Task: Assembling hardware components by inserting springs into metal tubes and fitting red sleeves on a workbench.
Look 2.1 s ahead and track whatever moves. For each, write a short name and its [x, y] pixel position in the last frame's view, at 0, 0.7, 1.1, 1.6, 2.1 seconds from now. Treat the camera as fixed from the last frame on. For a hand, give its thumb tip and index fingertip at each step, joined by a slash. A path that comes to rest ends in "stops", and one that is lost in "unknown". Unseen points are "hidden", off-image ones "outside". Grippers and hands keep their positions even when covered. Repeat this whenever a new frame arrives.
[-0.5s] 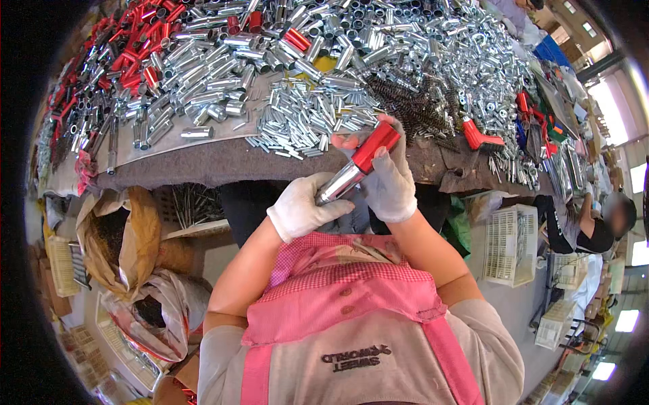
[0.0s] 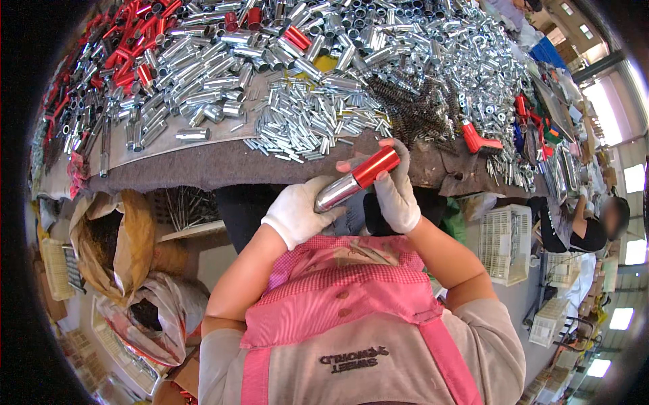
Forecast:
red sleeve: [375, 166] [348, 198] [320, 169] [332, 170] hidden
silver metal tube: [338, 191] [326, 209] [309, 192] [320, 193] hidden
left hand: [343, 213]/[333, 190] [346, 223]/[342, 199] [336, 192]/[324, 175] [348, 194]/[340, 185] unknown
right hand: [383, 173]/[380, 143] [354, 207]/[352, 180] [379, 111]/[383, 106] [376, 101]/[380, 92] [379, 112]/[380, 97]

